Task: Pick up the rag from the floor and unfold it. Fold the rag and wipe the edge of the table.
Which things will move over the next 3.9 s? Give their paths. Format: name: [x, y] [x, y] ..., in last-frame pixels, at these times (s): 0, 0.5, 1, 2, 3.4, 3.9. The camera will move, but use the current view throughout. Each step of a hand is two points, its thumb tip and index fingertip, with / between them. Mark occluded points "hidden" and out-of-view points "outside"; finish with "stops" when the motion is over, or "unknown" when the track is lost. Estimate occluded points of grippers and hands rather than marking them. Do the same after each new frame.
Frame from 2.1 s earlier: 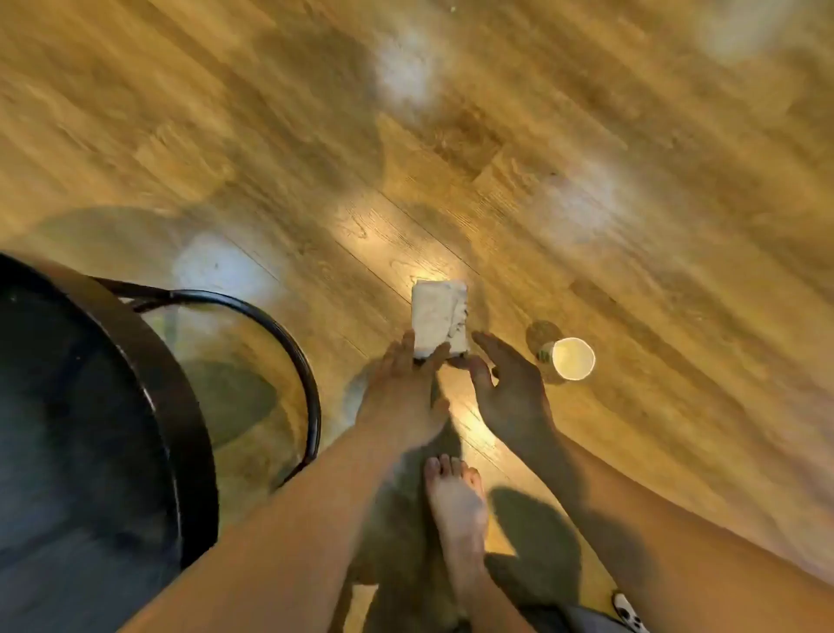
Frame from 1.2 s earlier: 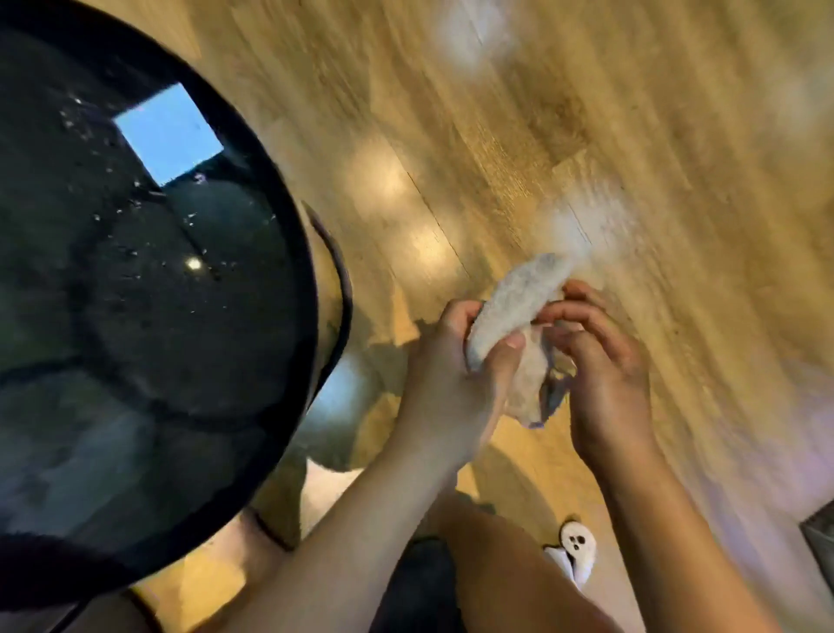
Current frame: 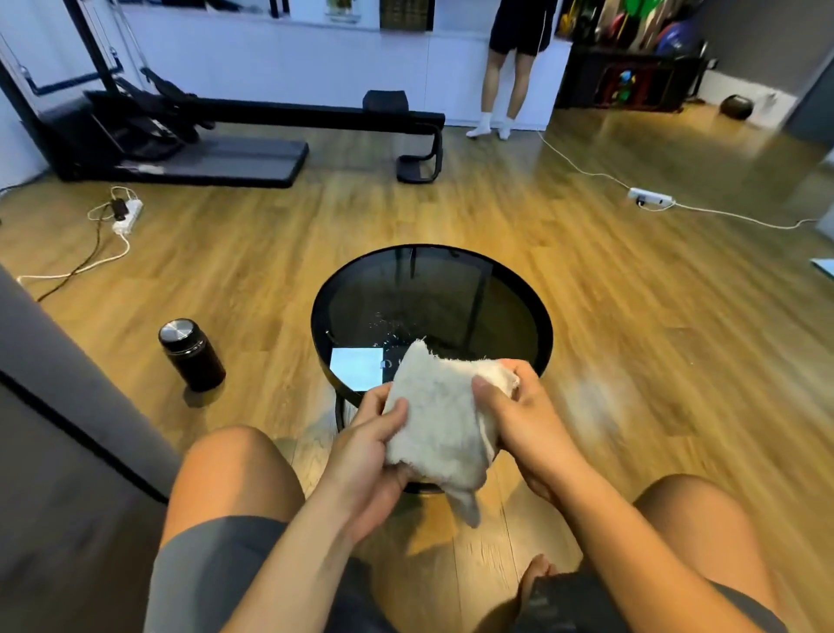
white cloth rag: [446, 420] [456, 425] [480, 425] [480, 452] [418, 394] [466, 390]
left hand: [405, 397]/[415, 383] [467, 424]/[450, 384] [415, 431]/[426, 431] [454, 423]/[457, 430] [413, 438]/[404, 401] [459, 411]/[449, 374]
right hand: [473, 376]/[483, 358] [483, 406]/[468, 405] [525, 394]/[518, 382] [531, 401]/[524, 397] [419, 423]/[424, 393] [478, 395]/[486, 375]

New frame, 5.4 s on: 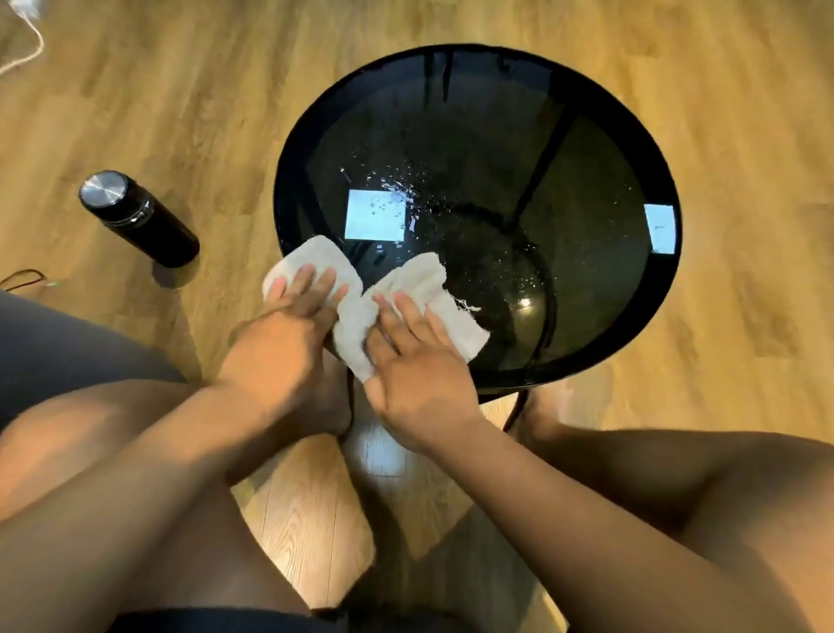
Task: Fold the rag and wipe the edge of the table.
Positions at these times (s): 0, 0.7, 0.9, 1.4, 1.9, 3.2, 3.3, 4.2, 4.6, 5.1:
white cloth rag: [369, 304] [404, 332] [346, 271] [571, 346] [380, 319] [395, 324] [465, 344] [562, 313] [639, 271] [598, 289]
left hand: [335, 347]/[354, 275] [360, 355]/[392, 303] [281, 319]/[304, 269] [558, 376]/[568, 325] [327, 354]/[361, 313] [396, 389]/[399, 349] [465, 406]/[453, 362] [544, 409]/[542, 336] [599, 396]/[632, 314] [569, 374]/[558, 365]
right hand: [383, 374]/[384, 324] [405, 383]/[415, 330] [327, 333]/[335, 274] [608, 388]/[598, 343] [356, 377]/[382, 305] [417, 394]/[422, 326] [489, 411]/[489, 352] [557, 327]/[591, 283] [639, 234]/[650, 192] [540, 323]/[556, 279]

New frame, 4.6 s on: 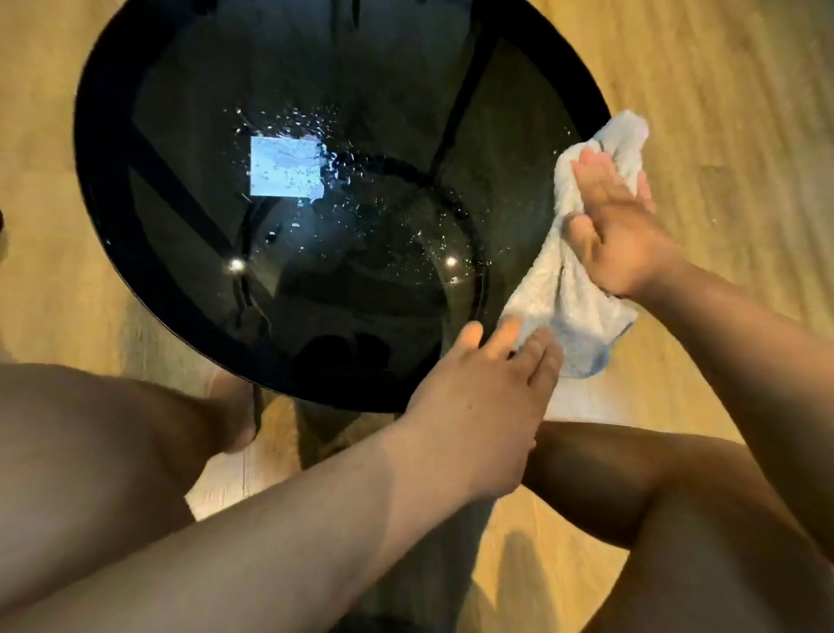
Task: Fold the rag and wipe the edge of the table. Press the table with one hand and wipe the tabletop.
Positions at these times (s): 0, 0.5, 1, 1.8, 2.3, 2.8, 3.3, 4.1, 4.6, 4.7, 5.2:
white cloth rag: [573, 261] [529, 289] [564, 243] [459, 286] [564, 200] [415, 303] [597, 200] [576, 79] [539, 271] [535, 262] outside
left hand: [531, 420]/[567, 320] [497, 416]/[484, 400] [475, 434]/[522, 355] [465, 376]/[449, 347] [490, 374]/[489, 334] [390, 331]/[365, 264] [241, 223]/[155, 136] [268, 224]/[217, 149] [274, 228]/[225, 161] [275, 230]/[229, 163] [266, 227]/[222, 155]
right hand: [571, 212]/[582, 159] [461, 334]/[480, 273] [572, 193]/[581, 153] [448, 378]/[451, 330] [571, 207]/[579, 192] [350, 412]/[353, 360] [614, 195]/[619, 209] [594, 58]/[613, 68] [482, 318]/[502, 307] [486, 299]/[511, 303] [510, 1]/[533, 10]

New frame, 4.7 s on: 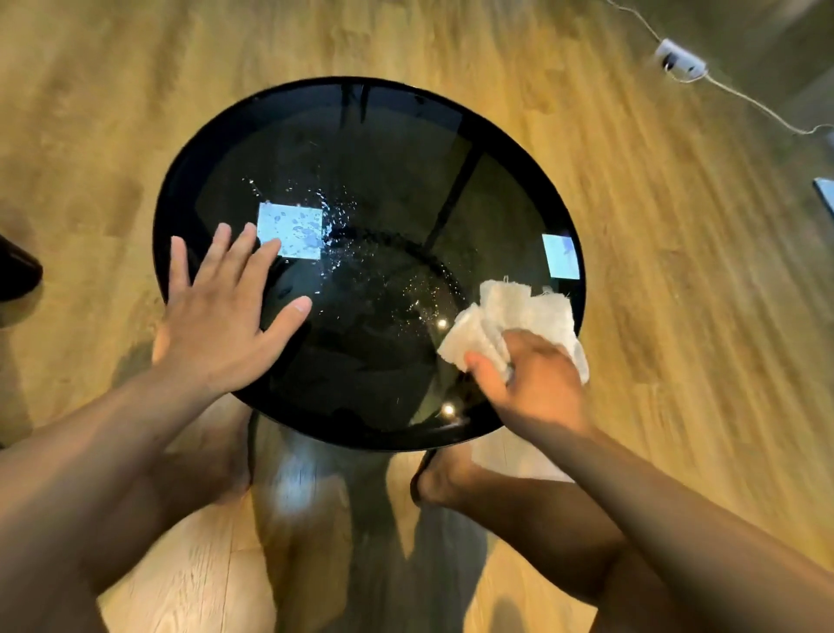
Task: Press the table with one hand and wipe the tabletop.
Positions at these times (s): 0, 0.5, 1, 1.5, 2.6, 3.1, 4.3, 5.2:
white cloth rag: [511, 329] [492, 130] [527, 311] [496, 165] [482, 323] [472, 101] [469, 129] [477, 125]
right hand: [471, 358]/[493, 362] [490, 133]/[508, 137] [492, 331]/[513, 338] [490, 162]/[508, 164] [478, 340]/[480, 321] [472, 113]/[482, 115] [465, 137]/[472, 145] [490, 129]/[499, 111]

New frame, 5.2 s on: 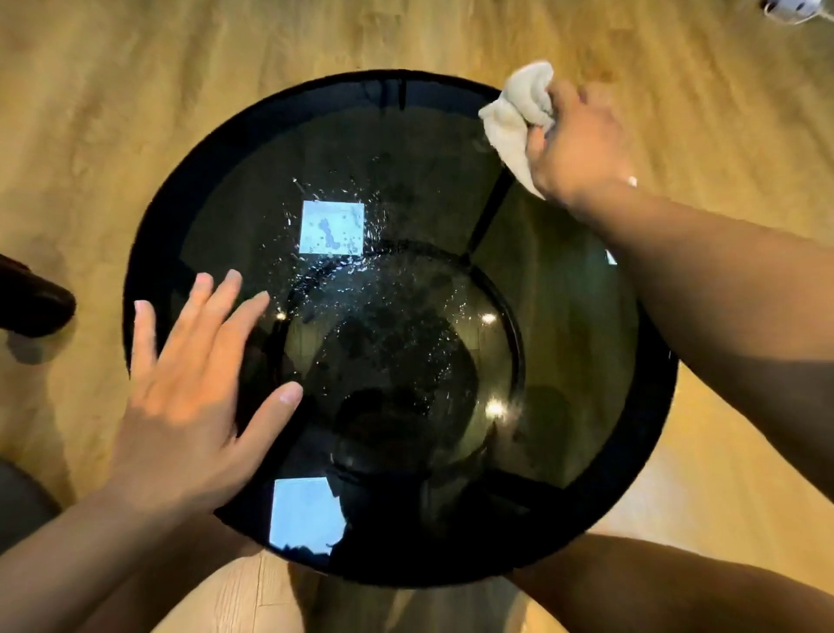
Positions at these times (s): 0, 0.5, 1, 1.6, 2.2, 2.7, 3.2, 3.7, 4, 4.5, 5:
white cloth rag: [524, 123] [486, 395] [533, 166] [493, 390] [541, 126] [533, 330] [403, 541] outside [436, 534] outside [629, 508]
left hand: [295, 379]/[264, 300] [296, 381]/[262, 304] [294, 381]/[264, 306] [295, 381]/[262, 308] [304, 381]/[276, 307] [303, 415]/[268, 325] [269, 492]/[249, 398] [204, 468]/[171, 381] [201, 426]/[158, 342] [75, 395]/[80, 327] [177, 417]/[163, 340]
right hand: [542, 127]/[554, 103] [485, 435]/[499, 405] [544, 169]/[570, 126] [479, 427]/[489, 374] [549, 141]/[558, 122] [514, 351]/[515, 343] [417, 574]/[411, 504] [260, 590]/[278, 529] [445, 564]/[441, 511] [162, 569]/[179, 526] [606, 436]/[627, 410]

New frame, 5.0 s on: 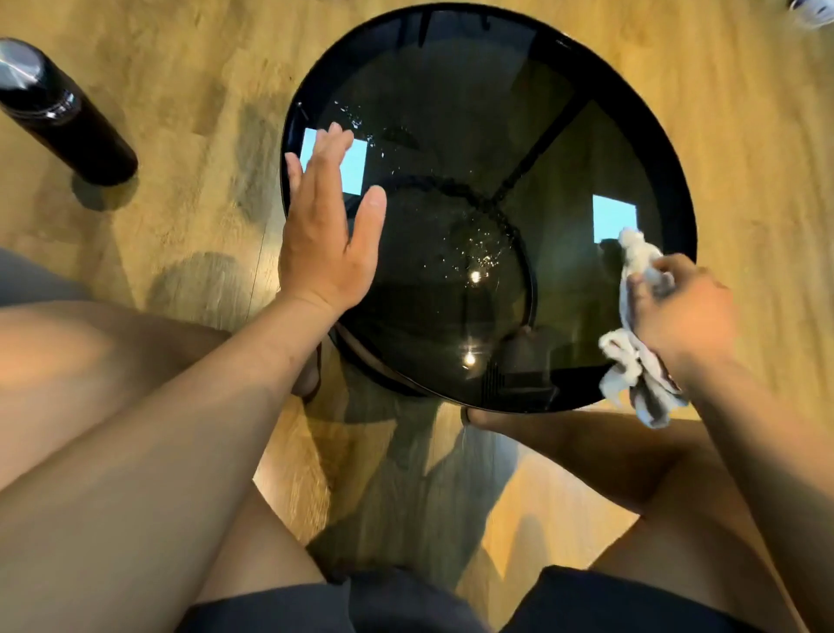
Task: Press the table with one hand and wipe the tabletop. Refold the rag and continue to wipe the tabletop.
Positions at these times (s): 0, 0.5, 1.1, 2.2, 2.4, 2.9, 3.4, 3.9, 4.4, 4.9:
white cloth rag: [641, 333] [449, 373] [607, 383] [585, 429] [586, 458] [595, 315] [506, 334] [464, 337] [324, 156] [334, 144]
left hand: [371, 189]/[349, 138] [335, 172]/[317, 137] [562, 409]/[544, 384] [518, 436]/[531, 378] [559, 434]/[541, 428] [541, 344]/[531, 349] [483, 305]/[454, 291] [328, 165]/[313, 135] [294, 154]/[275, 126] [316, 146]/[275, 103]
right hand: [637, 278]/[651, 268] [348, 298]/[354, 275] [615, 335]/[614, 318] [619, 468]/[640, 360] [611, 454]/[626, 436] [618, 375]/[628, 346] [539, 316]/[562, 262] [472, 387]/[479, 324] [322, 190]/[340, 163] [346, 202]/[351, 178]

